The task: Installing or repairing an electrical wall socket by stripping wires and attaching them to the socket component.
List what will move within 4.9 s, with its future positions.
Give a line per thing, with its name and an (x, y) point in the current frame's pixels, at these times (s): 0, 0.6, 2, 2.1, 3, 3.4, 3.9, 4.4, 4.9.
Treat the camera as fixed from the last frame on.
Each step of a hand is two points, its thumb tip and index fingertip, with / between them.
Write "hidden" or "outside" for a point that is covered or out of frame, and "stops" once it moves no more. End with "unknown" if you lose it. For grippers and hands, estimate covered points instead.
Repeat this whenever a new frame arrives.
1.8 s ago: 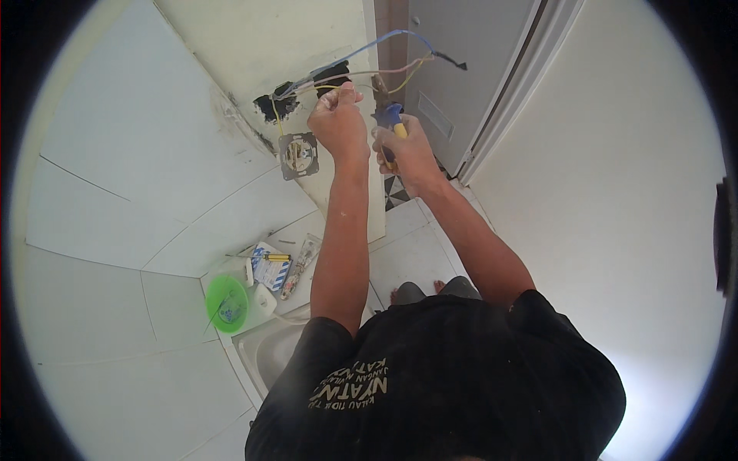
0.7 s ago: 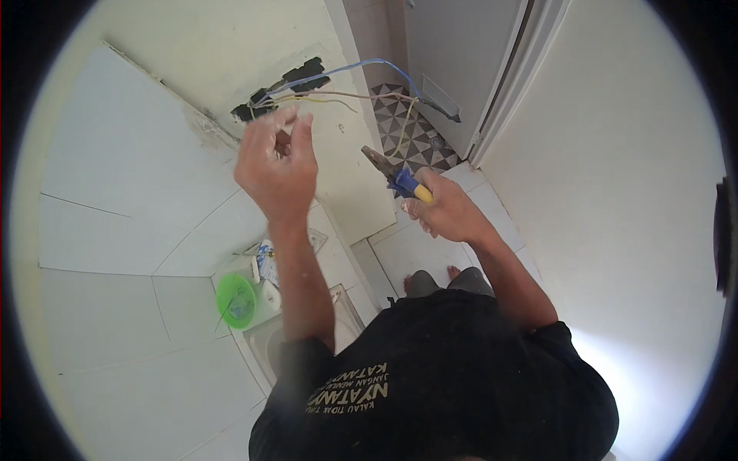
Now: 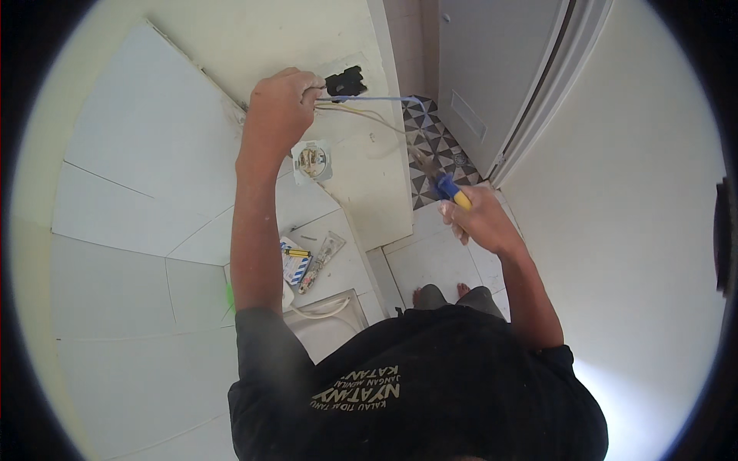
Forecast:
blue and yellow pliers: (443, 182) (482, 163) (402, 53) (403, 53) (429, 121) (422, 116) (420, 120) (416, 116) (412, 122)
blue wire: (363, 98) (361, 101) (368, 79) (371, 78) (389, 69) (384, 70) (392, 78) (391, 69) (388, 71)
brown wire: (355, 111) (355, 111) (368, 81) (371, 81) (386, 75) (377, 74) (383, 82) (382, 85) (380, 95)
left hand: (315, 89)/(320, 81) (307, 152)/(301, 152) (347, 86)/(336, 82) (349, 84)/(341, 79) (354, 74)/(347, 77) (356, 73)/(348, 74) (357, 81)/(357, 80) (356, 88)/(361, 84) (356, 97)/(360, 92)
right hand: (443, 207)/(454, 218) (474, 187)/(483, 173) (398, 83)/(420, 63) (394, 81)/(418, 61) (421, 148)/(427, 160) (415, 145)/(412, 150) (418, 154)/(408, 155) (411, 151)/(407, 150) (398, 150)/(401, 152)

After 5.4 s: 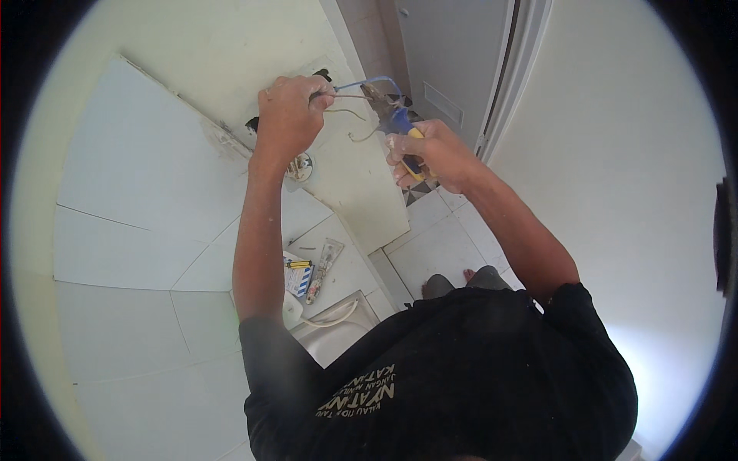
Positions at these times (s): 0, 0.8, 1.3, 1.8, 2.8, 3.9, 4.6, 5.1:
blue and yellow pliers: (395, 121) (383, 127) (377, 126) (428, 157) (445, 155) (401, 147) (400, 147) (397, 155)
blue wire: (355, 83) (339, 102) (338, 105) (343, 95) (326, 105) stops
brown wire: (349, 96) (343, 82) (342, 85) (345, 100) (334, 108) stops
yellow wire: (345, 111) (345, 111) (345, 111) (345, 111) (317, 117) (310, 128) stops
left hand: (326, 98)/(328, 95) (315, 91)/(312, 93) (316, 94)/(313, 95) (317, 105)/(317, 94) (339, 114)/(336, 115) (342, 128)/(342, 128) stops
right hand: (390, 142)/(397, 153) (388, 149)/(382, 160) (366, 143)/(376, 156) (424, 173)/(425, 185) (448, 172)/(455, 178) (411, 163)/(420, 159) (409, 164)/(424, 159) (402, 171)/(416, 176)

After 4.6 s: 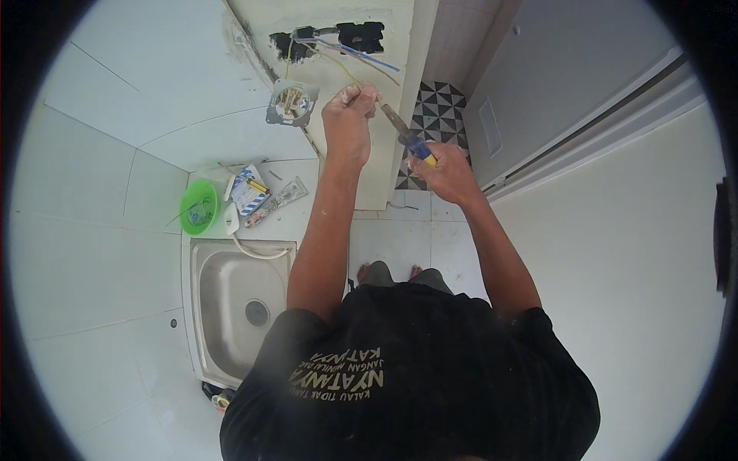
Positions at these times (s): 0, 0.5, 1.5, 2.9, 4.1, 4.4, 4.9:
blue and yellow pliers: (413, 141) (405, 146) (409, 145) (323, 241) (322, 234) (304, 222) (295, 220)
yellow wire: (344, 69) (345, 69) (342, 69) (286, 86) stops
left hand: (371, 88)/(373, 89) (371, 88)/(374, 88) (371, 89)/(373, 89) (216, 212)/(217, 332) (209, 209)/(207, 313) (289, 227)/(278, 207) (245, 189)/(239, 188)
right hand: (409, 162)/(428, 167) (398, 164)/(410, 176) (404, 161)/(418, 167) (333, 245)/(349, 239) (328, 244)/(338, 234) (315, 235)/(319, 221) (308, 234)/(307, 221)

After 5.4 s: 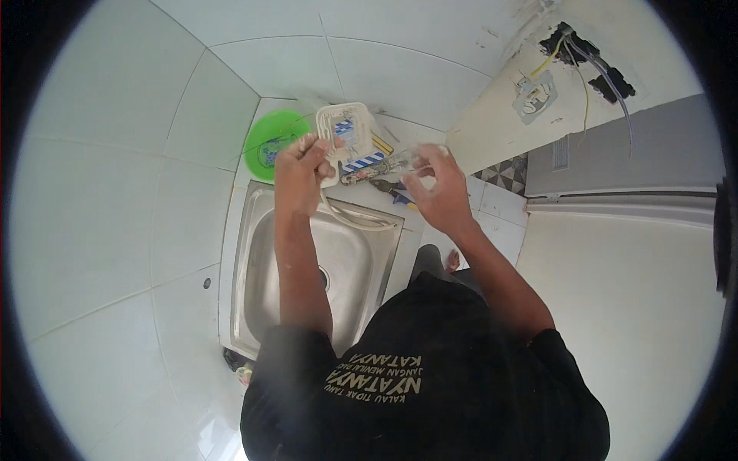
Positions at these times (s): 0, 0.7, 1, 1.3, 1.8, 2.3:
white square socket frame: (345, 131) (413, 185) (415, 187) (417, 194) (428, 237) (445, 296)
left hand: (323, 142)/(332, 138) (375, 167)/(399, 173) (378, 167)/(404, 175) (388, 178)/(411, 154) (398, 213)/(443, 207) (431, 262)/(461, 282)
right hand: (402, 181)/(411, 152) (417, 173)/(418, 150) (425, 175)/(427, 161) (422, 179)/(419, 169) (444, 231)/(439, 215) (454, 296)/(456, 278)

